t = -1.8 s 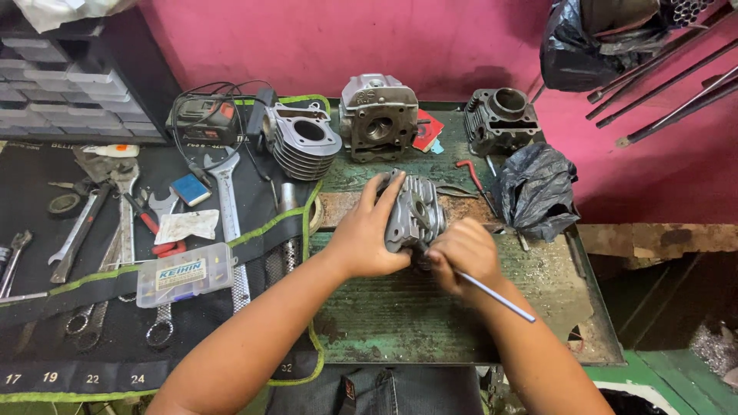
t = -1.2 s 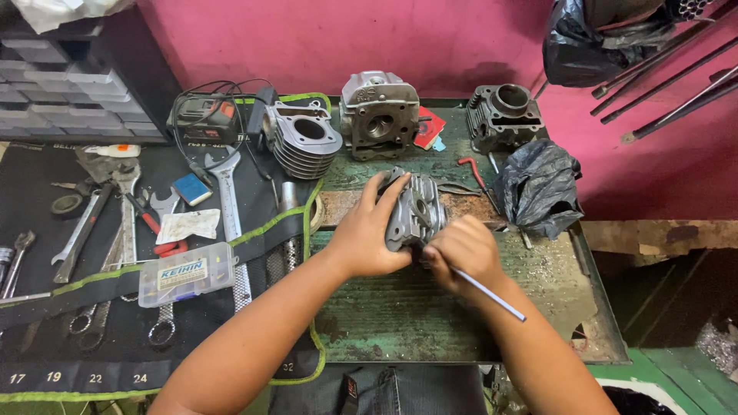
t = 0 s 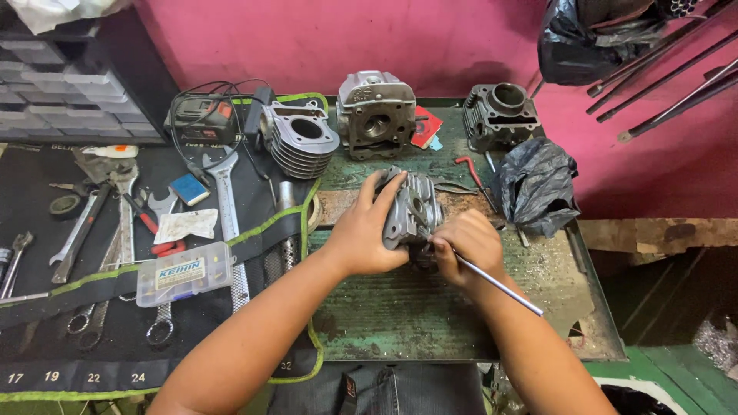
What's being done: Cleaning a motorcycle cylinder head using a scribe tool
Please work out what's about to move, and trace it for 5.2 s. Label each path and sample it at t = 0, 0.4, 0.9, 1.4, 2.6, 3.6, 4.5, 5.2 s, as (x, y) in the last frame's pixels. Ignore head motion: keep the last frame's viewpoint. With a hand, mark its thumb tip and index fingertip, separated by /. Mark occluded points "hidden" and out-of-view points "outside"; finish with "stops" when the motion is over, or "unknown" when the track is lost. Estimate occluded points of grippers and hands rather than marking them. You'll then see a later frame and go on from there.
small finned metal cylinder head: (412, 212) (411, 212) (413, 213) (410, 214) (402, 235) (400, 234) (418, 215) (402, 210)
long thin metal scribe tool: (487, 278) (479, 272) (476, 296) (470, 301) (459, 273) (458, 258) (463, 257) (465, 260)
left hand: (401, 253)/(406, 174) (401, 252)/(406, 174) (409, 259)/(403, 175) (400, 255)/(403, 174) (382, 242)/(403, 199) (389, 213)/(379, 174) (429, 259)/(388, 185) (399, 251)/(390, 174)
right hand: (435, 244)/(433, 248) (425, 241)/(426, 248) (415, 268)/(414, 263) (415, 265)/(415, 256) (427, 250)/(435, 228) (432, 232)/(454, 222) (437, 225)/(462, 220) (435, 217)/(454, 219)

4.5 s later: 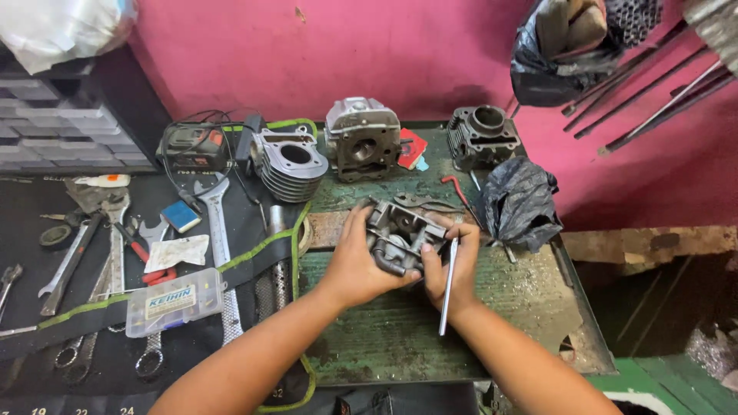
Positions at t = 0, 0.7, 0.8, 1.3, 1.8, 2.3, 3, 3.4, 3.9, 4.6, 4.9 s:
small finned metal cylinder head: (404, 236) (388, 232) (388, 231) (390, 230) (392, 234) (391, 236) (390, 231) stops
long thin metal scribe tool: (449, 277) (451, 279) (450, 278) (458, 268) (465, 276) (462, 275) (457, 272) (479, 274) (495, 260) (467, 263) (476, 262)
left hand: (416, 279)/(374, 209) (386, 272)/(375, 198) (386, 273)/(375, 199) (399, 276)/(374, 194) (389, 280)/(379, 202) (390, 283)/(384, 203) (387, 286)/(380, 194) stops
right hand: (422, 246)/(446, 240) (421, 238)/(439, 239) (421, 239)/(438, 240) (428, 233)/(435, 232) (436, 236)/(442, 237) (435, 231)/(441, 232) (430, 231)/(438, 230) (450, 230)/(429, 216) (435, 244)/(432, 237) (421, 249)/(416, 249) (424, 255)/(415, 252)

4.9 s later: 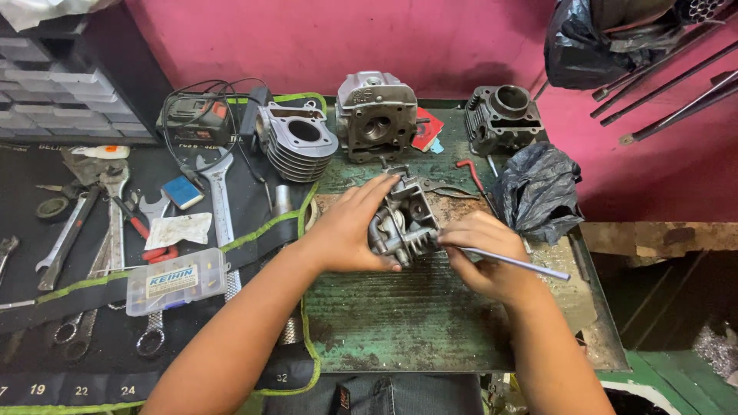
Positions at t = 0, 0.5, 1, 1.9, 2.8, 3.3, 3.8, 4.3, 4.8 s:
long thin metal scribe tool: (503, 258) (501, 255) (488, 275) (490, 290) (490, 293) (496, 298) (507, 299) (512, 298) (517, 297)
left hand: (396, 274)/(399, 177) (396, 275)/(399, 176) (397, 276)/(401, 179) (394, 271)/(410, 229) stops
right hand: (444, 247)/(435, 243) (443, 245)/(438, 243) (446, 248)/(434, 244) (447, 251)/(439, 251) (444, 257)/(438, 253) (437, 268)/(436, 263) (447, 269)/(449, 270) (454, 260)/(448, 265) (452, 261)/(447, 265)

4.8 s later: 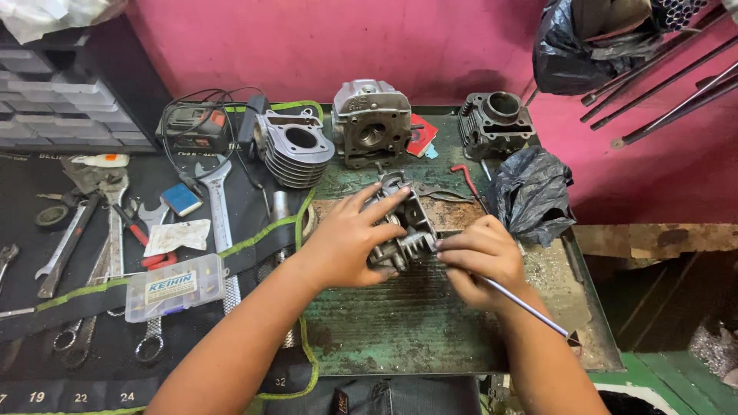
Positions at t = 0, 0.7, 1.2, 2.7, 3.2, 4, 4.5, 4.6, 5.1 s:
long thin metal scribe tool: (507, 295) (506, 293) (513, 272) (513, 243) (510, 241) (518, 241) (503, 276) (506, 278) (493, 284)
right hand: (445, 261)/(439, 265) (441, 266)/(442, 264) (451, 243)/(446, 241) (452, 228)/(449, 223) (451, 229)/(446, 225) (455, 235)/(452, 231) (438, 254)/(442, 258) (440, 255)/(444, 259) (434, 256)/(433, 255)

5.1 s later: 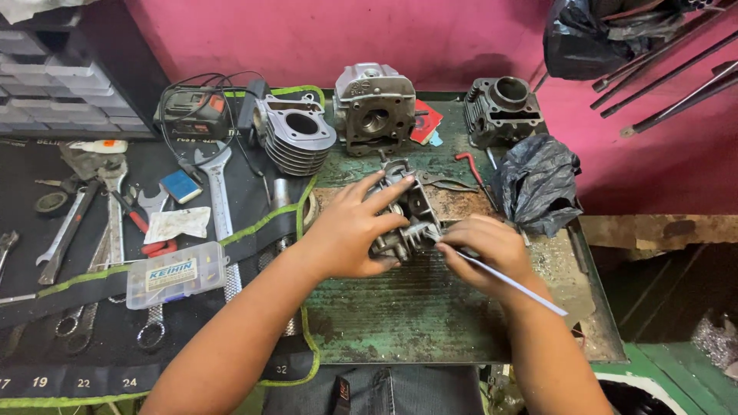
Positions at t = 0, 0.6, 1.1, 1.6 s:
long thin metal scribe tool: (498, 276) (464, 275) (487, 265) (471, 246)
left hand: (392, 263)/(405, 225) (391, 267)/(405, 205) (394, 269)/(398, 176) (393, 265)/(392, 183)
right hand: (438, 246)/(437, 245) (416, 246)/(417, 241) (439, 230)/(434, 220) (444, 208)/(441, 207)

